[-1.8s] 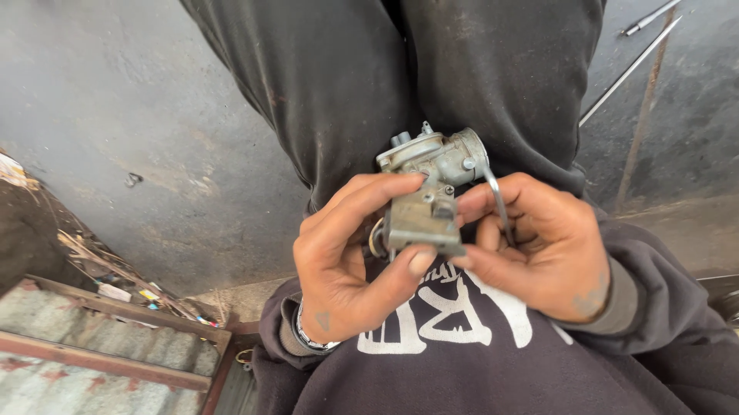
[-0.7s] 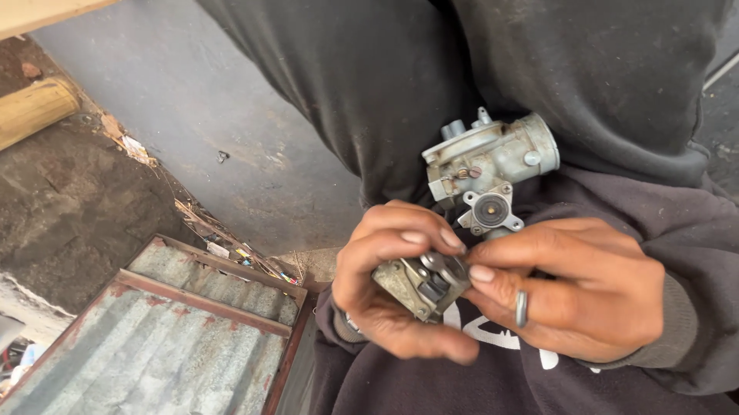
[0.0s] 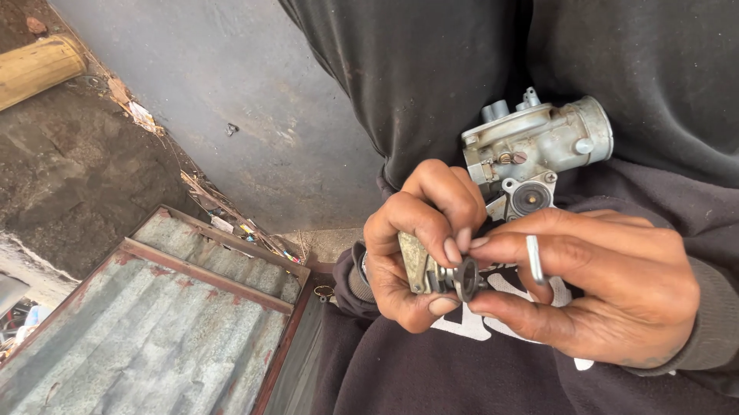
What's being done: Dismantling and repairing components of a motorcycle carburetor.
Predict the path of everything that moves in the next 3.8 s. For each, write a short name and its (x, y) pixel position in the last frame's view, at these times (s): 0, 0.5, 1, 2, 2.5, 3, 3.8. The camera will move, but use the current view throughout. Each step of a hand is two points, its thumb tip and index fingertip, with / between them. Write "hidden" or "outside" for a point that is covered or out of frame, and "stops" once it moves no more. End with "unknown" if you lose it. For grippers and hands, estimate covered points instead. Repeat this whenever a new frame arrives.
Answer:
solenoid with metal bracket and wires: (427, 267) (443, 265) (431, 249) (429, 245) (424, 244) (432, 254) (436, 259)
small round metal spacer plate: (466, 279) (481, 272) (476, 245) (467, 254) (461, 236) (481, 261) (500, 247)
silver L-shaped hex key: (536, 262) (555, 243) (557, 219) (549, 242) (541, 226) (529, 226) (541, 205)
left hand: (449, 299)/(445, 254) (467, 296)/(462, 221) (466, 285)/(455, 203) (426, 301)/(455, 196) (459, 269)/(450, 201) (441, 310)/(450, 202) (475, 352)/(446, 205)
right hand: (477, 310)/(490, 246) (501, 293)/(498, 237) (507, 274)/(488, 223) (483, 286)/(486, 247) (479, 282)/(475, 232) (476, 291)/(470, 233) (504, 284)/(487, 229)

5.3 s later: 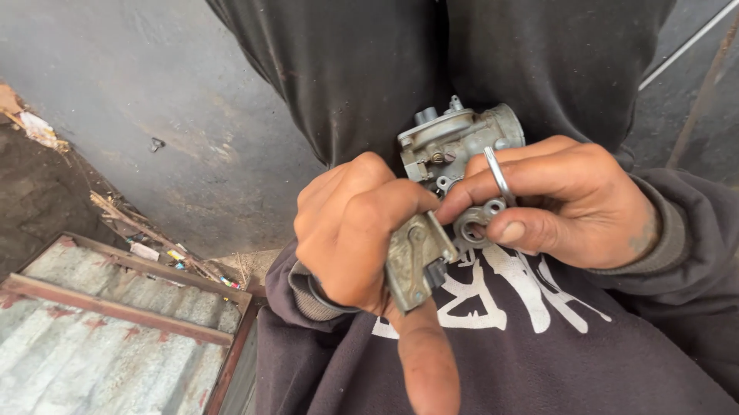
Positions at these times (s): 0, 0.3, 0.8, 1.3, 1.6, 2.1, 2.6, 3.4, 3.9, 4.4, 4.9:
solenoid with metal bracket and wires: (418, 261) (438, 260) (437, 262) (448, 255) (440, 253) (417, 276) (431, 227) (403, 237) (416, 237) (421, 230) (450, 220)
small round metal spacer plate: (477, 225) (480, 225) (482, 233) (476, 224) (464, 225) (443, 264) (443, 220) (436, 218) (449, 222) (440, 213) (472, 190)
silver L-shaped hex key: (500, 181) (492, 173) (491, 174) (497, 178) (495, 181) (477, 241) (497, 218) (485, 215) (496, 233) (493, 225) (508, 181)
left hand: (461, 365)/(423, 184) (476, 282)/(432, 189) (487, 232)/(436, 197) (495, 238)/(438, 188) (483, 224)/(433, 190) (455, 202)/(414, 212) (478, 318)/(411, 169) (441, 265)/(414, 183) (455, 261)/(428, 179) (459, 249)/(430, 173) (464, 232)/(448, 173)
right hand: (505, 238)/(455, 210) (503, 213)/(451, 215) (516, 210)/(453, 233) (504, 224)/(447, 219) (502, 234)/(459, 203) (476, 287)/(447, 234) (481, 251)/(470, 220) (475, 253)/(463, 222) (484, 249)/(474, 229) (468, 266)/(465, 217) (477, 261)/(487, 181)

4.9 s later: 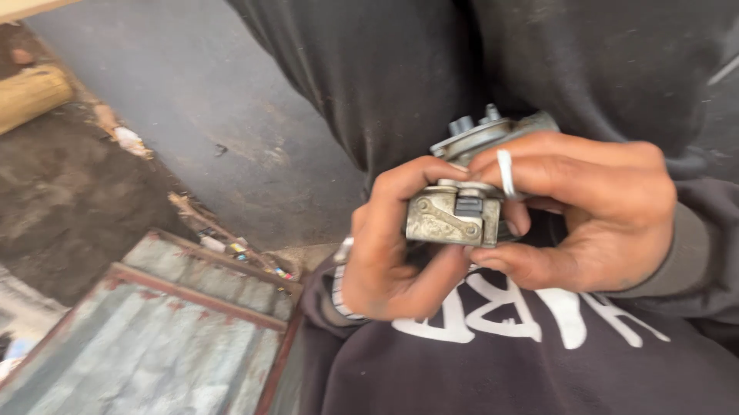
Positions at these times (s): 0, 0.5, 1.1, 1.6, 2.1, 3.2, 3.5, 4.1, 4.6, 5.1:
silver carburetor body: (491, 135) (491, 135) (491, 135) (491, 135) (491, 135) (491, 135) (491, 135) (491, 135) (433, 163) hidden
solenoid with metal bracket and wires: (451, 218) (451, 203) (446, 227) (410, 197) (430, 199) (452, 189) (456, 190) (461, 183) (431, 205) hidden
small round metal spacer plate: (471, 188) (463, 164) (453, 198) (428, 167) (440, 172) hidden hidden hidden hidden hidden
silver L-shaped hex key: (507, 176) (545, 156) (545, 179) (604, 162) (560, 178) (535, 155) (534, 175) (563, 185) (501, 215) (478, 216)
left hand: (467, 229)/(444, 173) (466, 253)/(446, 162) (460, 278)/(433, 184) (424, 230)/(414, 164) (457, 203)/(409, 142) (447, 203)/(408, 178) (451, 213)/(410, 180) (444, 212)/(405, 172) (412, 210)/(398, 184) (434, 170)/(425, 168)
right hand: (481, 257)/(486, 177) (500, 239)/(500, 152) (498, 207)/(502, 175) (539, 202)/(537, 175) (506, 213)/(500, 160) (504, 201)/(494, 156) (505, 205)/(499, 165) (511, 207)/(525, 180) (479, 202)/(491, 203) (479, 198)/(468, 198)

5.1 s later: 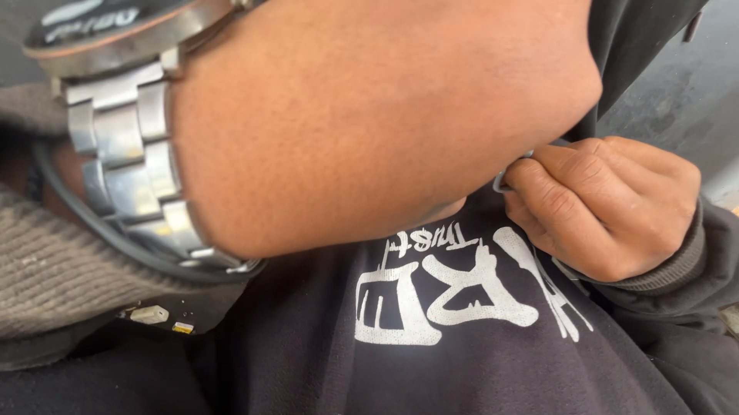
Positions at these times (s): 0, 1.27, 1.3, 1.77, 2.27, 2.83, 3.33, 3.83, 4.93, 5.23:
silver carburetor body: hidden outside outside outside (536, 0) outside outside outside outside outside
solenoid with metal bracket and wires: hidden (512, 50) (508, 47) (481, 31) (481, 56) (515, 46) (524, 56) (534, 61) (555, 61) (558, 57)
silver L-shaped hex key: (501, 182) (538, 107) (535, 105) (539, 91) (524, 109) outside (692, 101) (670, 127) (653, 157) (604, 144)
left hand: (540, 92)/(526, 80) (432, 82)/(460, 20) (434, 82)/(455, 19) (438, 59)/(426, 4) (430, 92)/(447, 20) (449, 93)/(471, 5) (480, 98)/(482, 33) (484, 98)/(494, 40) (490, 96)/(506, 30) (485, 101)/(510, 19)
right hand: (509, 162)/(520, 155) (527, 110)/(560, 91) (524, 113)/(555, 93) (526, 96)/(554, 74) (504, 115)/(537, 92) outside/(729, 121) outside outside outside/(718, 175) (656, 169)/(632, 176)

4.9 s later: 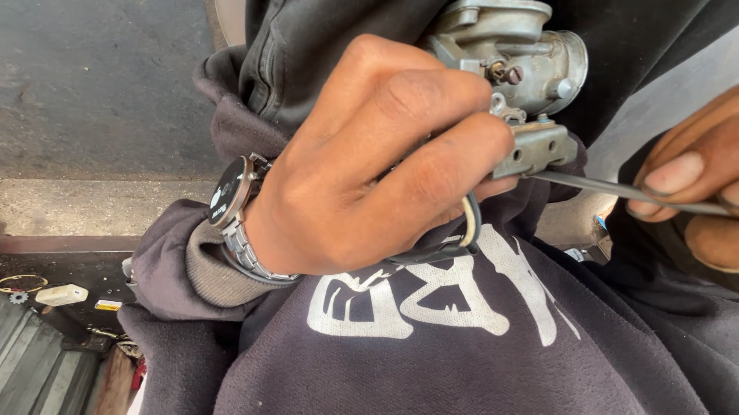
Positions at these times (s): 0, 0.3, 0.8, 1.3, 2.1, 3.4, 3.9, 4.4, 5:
silver carburetor body: (514, 63) (517, 65) (525, 69) (541, 67) (533, 79) (546, 78) (608, 87) (602, 65) (505, 128)
solenoid with metal bracket and wires: (533, 151) (536, 147) (543, 149) (556, 149) (551, 161) (551, 159) (591, 157) (557, 141) (490, 196)
silver L-shaped hex key: (641, 194) (593, 180) (618, 187) (629, 191) (629, 241) (648, 243) (683, 233) (709, 195) (574, 216)
left hand: (477, 175)/(485, 131) (474, 179)/(488, 121) (477, 184)/(497, 129) (482, 183)/(512, 129) (478, 170)/(511, 132) (500, 169)/(532, 129) (498, 174)/(567, 130) (558, 218)/(611, 101) (506, 211)/(439, 82)
right hand: outside/(705, 211) (646, 202)/(624, 210) (667, 167)/(634, 171) (612, 214)/(610, 188) (558, 248)/(624, 223) (586, 212)/(576, 207) (558, 216)/(595, 196) (705, 250)/(688, 214) (542, 202)/(529, 175)

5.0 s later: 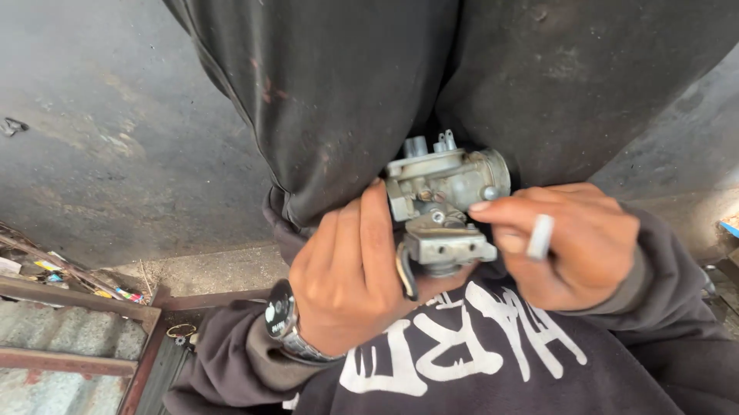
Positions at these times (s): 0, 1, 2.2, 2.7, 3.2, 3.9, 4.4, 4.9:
silver carburetor body: (445, 190) (545, 197) (512, 213) (466, 223) (467, 240) (371, 209) (532, 149) (551, 133)
solenoid with metal bracket and wires: (448, 247) (512, 234) (491, 250) (457, 261) (460, 290) (325, 250) (502, 193) (521, 180)
silver L-shaped hex key: (539, 237) (618, 216) (461, 73) (441, 4) hidden hidden hidden hidden
left hand: (476, 248)/(376, 183) (476, 275)/(551, 163) (469, 249)/(539, 209) (434, 273)/(490, 200) (447, 289)/(471, 229) (114, 78)/(96, 48) (508, 214)/(521, 165) (519, 206)/(542, 149)
right hand: (504, 234)/(491, 210) (592, 213)/(582, 191) (473, 50)/(461, 53) (433, 5)/(434, 12) outside (585, 229)/(600, 203) (548, 189)/(563, 165) (551, 175)/(551, 153)

